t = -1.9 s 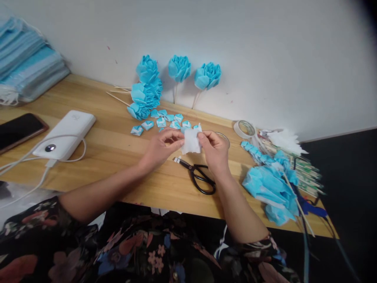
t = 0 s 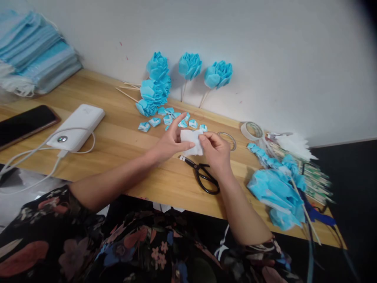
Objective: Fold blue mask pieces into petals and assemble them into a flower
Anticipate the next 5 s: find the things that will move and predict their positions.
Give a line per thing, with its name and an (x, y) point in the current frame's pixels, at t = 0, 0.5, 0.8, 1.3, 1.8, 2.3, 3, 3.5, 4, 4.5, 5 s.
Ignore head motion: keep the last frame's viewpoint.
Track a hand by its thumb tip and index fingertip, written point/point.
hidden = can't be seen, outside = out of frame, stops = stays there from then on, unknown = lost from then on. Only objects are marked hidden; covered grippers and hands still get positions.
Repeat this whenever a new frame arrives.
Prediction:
white and blue mask piece: (191, 141) (196, 141) (192, 143) (191, 142) (191, 139) (193, 143) (188, 136) (192, 142) (186, 132) stops
left hand: (199, 144)/(189, 115) (182, 130)/(180, 111) (186, 118)/(198, 133) (192, 141)/(189, 138) (193, 140)/(188, 135) (193, 136)/(187, 140) (191, 139)/(188, 137) (193, 140)/(191, 139) (186, 126)/(183, 128) (186, 127)/(185, 127) (188, 132)/(183, 128)
right hand: (200, 136)/(198, 141) (206, 137)/(202, 141) (201, 137)/(197, 141) (199, 136)/(196, 139) (203, 133)/(195, 140) (201, 135)/(197, 143) (205, 133)/(197, 138) (199, 137)/(198, 142) (198, 138)/(199, 126) (198, 142)/(192, 138) (197, 140)/(195, 142)

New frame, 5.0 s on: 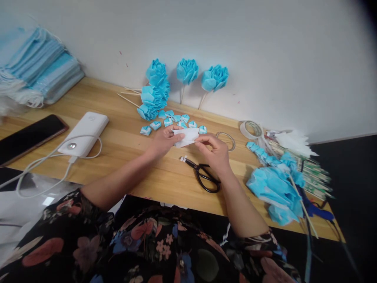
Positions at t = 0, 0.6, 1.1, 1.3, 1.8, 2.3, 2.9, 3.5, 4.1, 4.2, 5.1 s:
left hand: (188, 135)/(182, 131) (189, 140)/(187, 130) (189, 138)/(186, 131) (189, 133)/(187, 131) (187, 139)/(187, 130) (189, 135)/(188, 130) (187, 132)/(186, 129) (188, 141)/(186, 128) (189, 144)/(189, 129) (189, 144)/(190, 129) (188, 138)/(181, 114)
right hand: (196, 143)/(194, 144) (196, 144)/(194, 144) (197, 142)/(197, 144) (197, 142)/(198, 145) (198, 142)/(199, 145) (197, 141)/(200, 144) (197, 141)/(199, 143) (196, 142)/(198, 144) (196, 141)/(198, 140) (196, 141)/(198, 135) (193, 144)/(192, 129)

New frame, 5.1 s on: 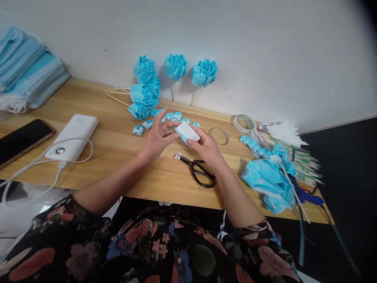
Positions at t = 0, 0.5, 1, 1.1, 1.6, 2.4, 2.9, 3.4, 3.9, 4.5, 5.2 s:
white and blue mask piece: (187, 133) (185, 134) (190, 150) (190, 150) (187, 142) (179, 132) (181, 133) (181, 130) (184, 133) stops
left hand: (181, 136)/(173, 111) (183, 136)/(180, 144) (184, 150)/(179, 156) (186, 151)/(179, 157) (186, 142)/(183, 147) (180, 131)/(180, 133) (183, 134)/(182, 136) (183, 135)/(182, 137) (185, 137)/(184, 140) (182, 139)/(182, 141) (185, 139)/(181, 142)
right hand: (186, 141)/(185, 126) (185, 140)/(185, 125) (184, 145)/(184, 127) (184, 145)/(183, 127) (195, 135)/(192, 121) (193, 143)/(181, 133) (182, 144)/(179, 145) (187, 138)/(187, 139) (187, 137)/(189, 127) (189, 137)/(187, 125) (185, 138)/(186, 124)

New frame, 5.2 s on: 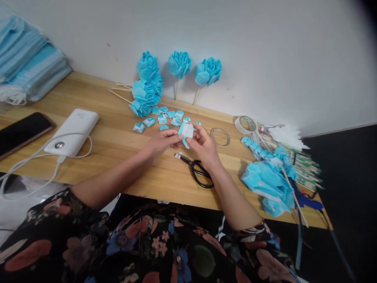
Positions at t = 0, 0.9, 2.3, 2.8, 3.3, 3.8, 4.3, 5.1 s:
white and blue mask piece: (186, 133) (187, 144) (185, 145) (183, 142) stops
right hand: (187, 137)/(188, 123) (189, 139)/(189, 135) (193, 140)/(187, 141) (191, 139)/(185, 132) (185, 140)/(185, 142) (183, 141)/(185, 145) (182, 143)/(187, 147) (184, 143)/(189, 147)

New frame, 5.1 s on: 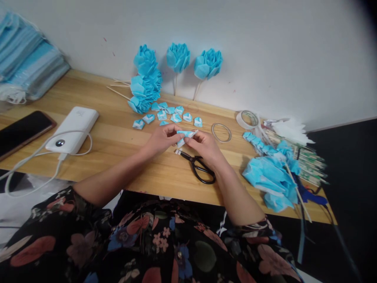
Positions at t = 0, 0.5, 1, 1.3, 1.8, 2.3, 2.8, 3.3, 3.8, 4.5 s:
white and blue mask piece: (184, 137) (184, 136) (184, 136) (183, 131) (177, 120) (176, 121) (178, 122) (178, 127) (180, 127) (177, 123)
small piece of white tape: (179, 153) (179, 153) (179, 153) (179, 153) (179, 153) (178, 154) (179, 148) (181, 127) hidden hidden
left hand: (185, 136)/(181, 136) (184, 135)/(180, 138) (185, 136)/(180, 140) (182, 132)/(178, 135) (176, 120)/(171, 125) (175, 120)/(171, 125) (176, 122)/(173, 128) (180, 127)/(176, 132) (179, 126)/(177, 131) (177, 122)/(175, 127)
right hand: (184, 139)/(189, 143) (184, 137)/(189, 140) (188, 132)/(188, 134) (192, 130)/(188, 125) (185, 152)/(183, 154) (183, 153)/(182, 157) (187, 145)/(186, 147) (186, 127)/(180, 127) (190, 128)/(185, 127) (183, 142)/(174, 140)

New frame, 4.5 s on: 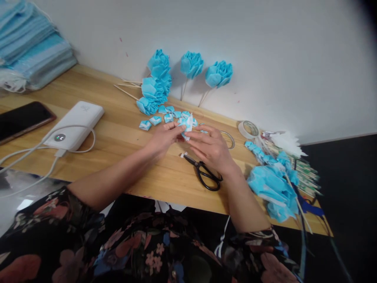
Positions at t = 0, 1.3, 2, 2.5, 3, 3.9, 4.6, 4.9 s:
white and blue mask piece: (187, 127) (186, 122) (187, 121) (189, 122) (188, 126) (195, 140) (193, 137) (193, 136)
left hand: (187, 126)/(184, 130) (188, 126)/(184, 131) (189, 126)/(186, 128) (191, 126)/(187, 127) (192, 132)/(190, 128) (198, 143)/(193, 141) (197, 138)/(191, 139) (197, 136)/(190, 137)
right hand: (191, 146)/(182, 143) (190, 147)/(182, 137) (192, 143)/(185, 132) (200, 142)/(187, 130) (215, 130)/(196, 128) (208, 147)/(195, 129) (206, 152)/(199, 121) (218, 140)/(204, 117)

